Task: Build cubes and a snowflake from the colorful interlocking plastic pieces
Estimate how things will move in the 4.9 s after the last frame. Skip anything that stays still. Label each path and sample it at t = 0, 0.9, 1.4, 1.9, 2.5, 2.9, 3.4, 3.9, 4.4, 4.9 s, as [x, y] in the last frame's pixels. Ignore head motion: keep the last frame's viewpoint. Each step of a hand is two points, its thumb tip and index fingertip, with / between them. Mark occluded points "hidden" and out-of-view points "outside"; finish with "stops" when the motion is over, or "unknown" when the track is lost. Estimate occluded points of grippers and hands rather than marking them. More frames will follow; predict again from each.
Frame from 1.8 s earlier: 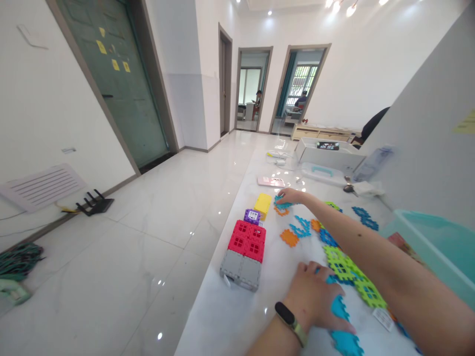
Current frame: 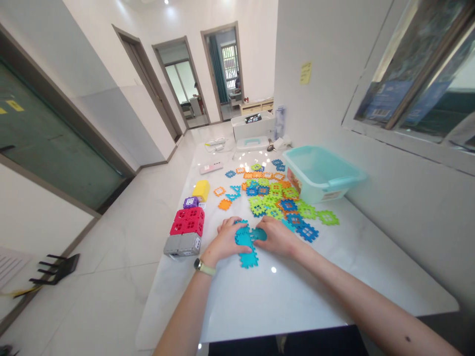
teal square tile: hidden hidden hidden [267, 221] [252, 232] [249, 235] [249, 234] [250, 233] [280, 228] hidden
left hand: [252, 251]/[249, 227] [253, 248]/[250, 225] [247, 240]/[246, 222] [239, 232]/[241, 219] [238, 237]/[240, 236] [228, 231]/[238, 226] [230, 230]/[237, 226] [231, 232]/[237, 227] [234, 255]/[232, 233] [229, 247]/[230, 233]
right hand: [256, 241]/[258, 235] [259, 244]/[254, 234] [265, 228]/[259, 223] [262, 223]/[254, 213] [250, 237]/[243, 227] [248, 238]/[241, 232] [249, 237]/[242, 230] [249, 237]/[242, 230] [277, 218]/[271, 222] [262, 243]/[258, 232]

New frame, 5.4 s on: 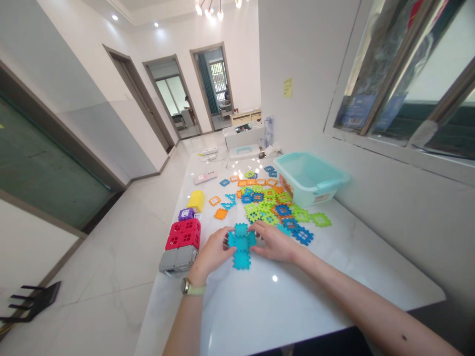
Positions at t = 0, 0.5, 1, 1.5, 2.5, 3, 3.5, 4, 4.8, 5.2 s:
teal interlocking tile cube: [241, 243] [242, 243] [243, 243] [240, 245] [242, 245] [242, 244] [241, 243] [244, 244] [251, 237] [249, 238]
left hand: [235, 249]/[238, 232] [234, 248]/[241, 232] [236, 248]/[243, 231] [229, 240]/[237, 224] [240, 235]/[246, 230] [237, 240]/[246, 232] [237, 239]/[246, 232] [238, 238]/[243, 224] [240, 252]/[240, 229] [245, 252]/[246, 223]
right hand: [253, 249]/[248, 235] [247, 250]/[244, 238] [246, 249]/[245, 240] [261, 240]/[249, 228] [251, 253]/[239, 228] [249, 255]/[238, 229] [245, 255]/[238, 229] [248, 257]/[237, 230] [259, 246]/[250, 221] [256, 252]/[245, 222]

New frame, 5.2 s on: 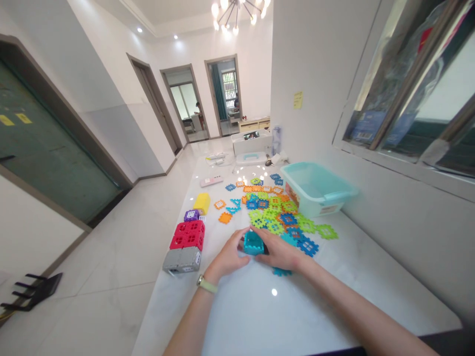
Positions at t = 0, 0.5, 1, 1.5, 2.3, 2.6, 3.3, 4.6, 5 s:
teal square tile: [289, 240] [289, 240] [289, 240] [289, 240] [289, 240] [289, 240] [278, 233] [255, 241] [256, 245]
left hand: [248, 257]/[251, 228] [258, 259]/[248, 224] [253, 261]/[253, 229] [252, 261]/[251, 228] [252, 257]/[243, 221] [251, 251]/[241, 220] [252, 260]/[246, 225] [262, 260]/[255, 231] [260, 258]/[257, 236]
right hand: [259, 258]/[250, 226] [261, 256]/[249, 227] [259, 259]/[249, 230] [258, 258]/[249, 231] [256, 251]/[252, 234] [285, 228]/[281, 225] [275, 229]/[276, 228] [258, 233]/[258, 233] [257, 236]/[256, 234]

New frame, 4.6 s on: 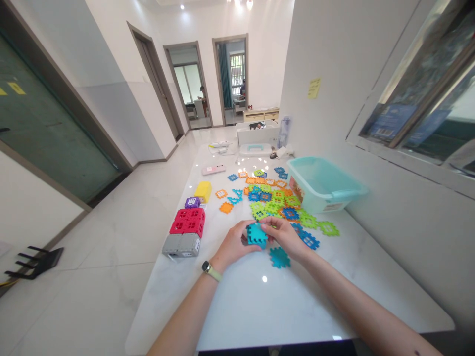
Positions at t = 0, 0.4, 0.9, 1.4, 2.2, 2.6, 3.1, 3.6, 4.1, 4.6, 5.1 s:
left hand: [262, 251]/[257, 223] [261, 250]/[258, 228] [259, 246]/[256, 232] [259, 246]/[257, 233] [257, 245]/[254, 228] [256, 246]/[255, 225] [256, 243]/[255, 225] [259, 246]/[252, 221] [255, 245]/[253, 222] [257, 248]/[254, 220] [252, 240]/[247, 214]
right hand: [260, 226]/[259, 225] [259, 228]/[258, 226] [260, 227]/[257, 227] [260, 226]/[257, 228] [258, 235]/[254, 228] [259, 246]/[254, 224] [256, 243]/[253, 228] [256, 251]/[255, 222] [257, 248]/[254, 229] [260, 245]/[256, 229] [259, 244]/[255, 215]

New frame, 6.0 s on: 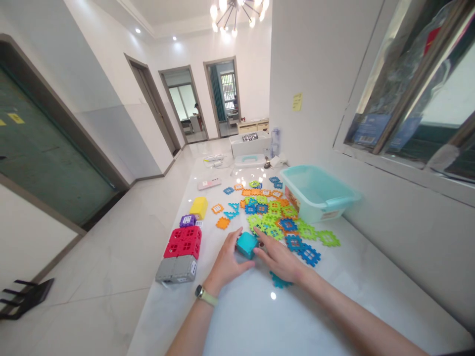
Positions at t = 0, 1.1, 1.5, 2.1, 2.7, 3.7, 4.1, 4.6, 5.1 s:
teal interlocking tile cube: [247, 244] [273, 279] [249, 257] [233, 259] [233, 261] [264, 265] [266, 271] [252, 262] [241, 255]
teal square tile: [281, 280] [281, 280] [281, 280] [285, 287] [251, 256] [258, 265] [257, 265] [249, 254] [243, 247]
left hand: [252, 262]/[242, 229] [284, 312]/[282, 262] [263, 273]/[260, 246] [261, 269]/[255, 240] [265, 276]/[254, 249] [260, 284]/[255, 255] [260, 280]/[250, 260] [256, 266]/[244, 251] [251, 257]/[239, 245]
right hand: [256, 250]/[252, 230] [267, 236]/[263, 237] [269, 234]/[265, 235] [292, 295]/[283, 288] [252, 248]/[252, 246] [251, 257]/[256, 249] [253, 257]/[255, 250] [257, 254]/[253, 243] [272, 245]/[271, 242]

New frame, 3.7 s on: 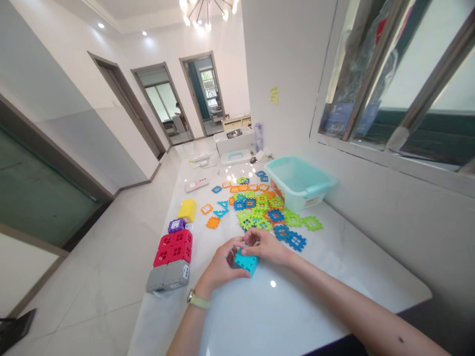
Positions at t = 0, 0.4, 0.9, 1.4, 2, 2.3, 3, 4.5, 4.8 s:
teal interlocking tile cube: [246, 261] [246, 262] [238, 253] [231, 248] [227, 247] [228, 246] [216, 242] stops
teal square tile: [247, 260] [247, 260] [238, 251] [232, 245] [226, 244] [227, 244] [250, 258] [238, 246] [239, 247]
lime green square tile: hidden hidden [263, 229] [262, 235] [262, 258] stops
small teal triangle piece: hidden hidden hidden hidden [263, 229] [263, 234] [262, 231] [246, 230] [248, 231]
left hand: [252, 278]/[246, 250] [252, 274]/[241, 256] [248, 261]/[235, 248] [242, 253]/[230, 243] [238, 252]/[228, 242] [236, 250]/[228, 233] [258, 266]/[253, 246] [249, 250]/[241, 233] [251, 250]/[243, 234]
right hand: [242, 253]/[246, 245] [243, 253]/[245, 245] [247, 249]/[243, 239] [262, 238]/[261, 235] [266, 234]/[265, 234] [263, 238]/[262, 231] [261, 238]/[263, 230] [249, 233]/[250, 228] [248, 234]/[249, 228]

